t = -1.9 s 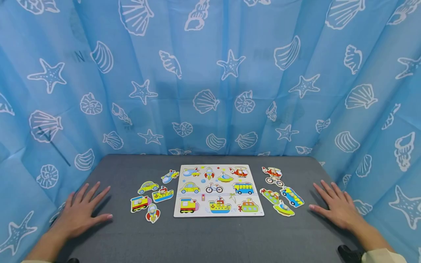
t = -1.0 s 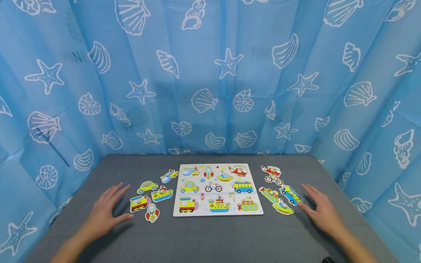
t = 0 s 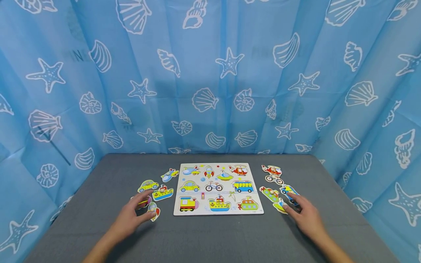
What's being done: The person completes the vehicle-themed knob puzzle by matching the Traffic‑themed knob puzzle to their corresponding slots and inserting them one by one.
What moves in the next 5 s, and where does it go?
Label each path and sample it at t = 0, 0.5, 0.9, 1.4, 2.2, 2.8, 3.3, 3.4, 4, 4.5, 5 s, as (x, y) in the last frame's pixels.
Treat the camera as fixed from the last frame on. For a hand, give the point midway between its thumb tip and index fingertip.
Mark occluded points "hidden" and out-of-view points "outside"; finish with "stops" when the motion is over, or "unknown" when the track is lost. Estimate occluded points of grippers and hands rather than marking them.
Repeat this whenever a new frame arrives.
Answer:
yellow-green UFO puzzle piece: (281, 207) (281, 207) (281, 207) (282, 209) (278, 211) (253, 204) (247, 196) (245, 193) (235, 184) (226, 179) (223, 176)
left hand: (160, 202) (173, 201) (181, 204) (185, 206) stops
right hand: (289, 200) (286, 202) (284, 206) (288, 209) (284, 210) (260, 202) (253, 194) (252, 192) (242, 181) (234, 177) (229, 175)

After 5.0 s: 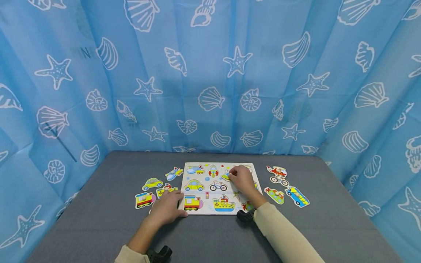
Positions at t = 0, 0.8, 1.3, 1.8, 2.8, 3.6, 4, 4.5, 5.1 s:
right hand: (234, 175) (233, 175) (235, 172) (246, 171) (280, 187) (281, 195) (281, 195) (281, 195) (279, 198)

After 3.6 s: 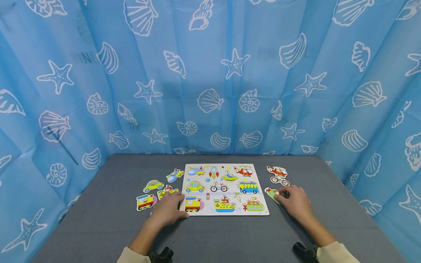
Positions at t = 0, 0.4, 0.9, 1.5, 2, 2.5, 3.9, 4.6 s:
green submarine puzzle piece: (274, 195) (274, 195) (274, 195) (272, 198) (266, 203) (257, 204) (252, 206) (253, 206)
right hand: (281, 195) (281, 194) (281, 195) (280, 198) (272, 202) (264, 203) (256, 204) (260, 199)

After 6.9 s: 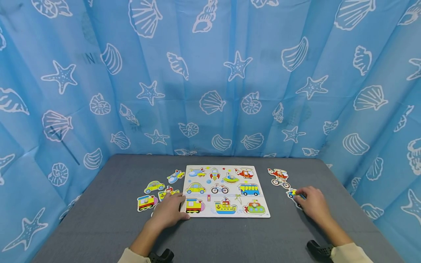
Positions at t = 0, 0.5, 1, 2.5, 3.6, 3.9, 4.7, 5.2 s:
blue and yellow bus puzzle piece: (295, 197) (296, 197) (295, 198) (275, 199) (258, 192) (251, 191) (247, 189) (247, 189)
right hand: (300, 197) (302, 198) (302, 199) (281, 199) (262, 193) (258, 191) (251, 189) (251, 188)

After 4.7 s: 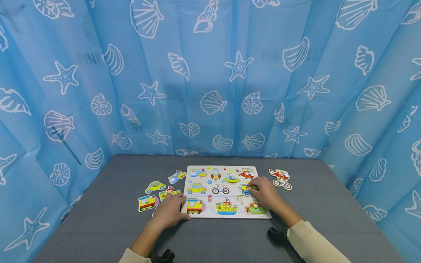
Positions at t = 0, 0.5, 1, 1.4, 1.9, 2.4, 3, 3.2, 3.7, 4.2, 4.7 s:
bicycle puzzle piece: (282, 183) (282, 183) (282, 183) (282, 183) (282, 183) (280, 182) (279, 182) (278, 181) (275, 183) (274, 183) (268, 181)
right hand: (252, 189) (252, 189) (264, 186) (273, 185) (282, 181) (286, 181) (286, 182) (285, 181) (280, 182) (279, 184) (273, 181)

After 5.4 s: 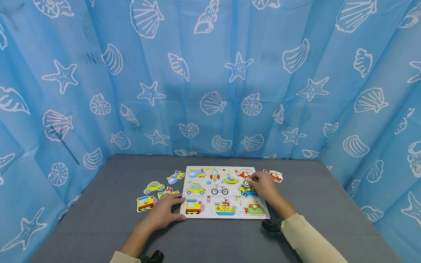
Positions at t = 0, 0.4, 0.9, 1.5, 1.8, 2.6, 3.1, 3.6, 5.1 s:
bicycle puzzle piece: (250, 182) (243, 184) (236, 186) (228, 188) (223, 189) stops
right hand: (253, 182) (246, 184) (240, 186) (231, 189) (227, 189) (220, 188) (220, 188) (234, 183) (271, 173)

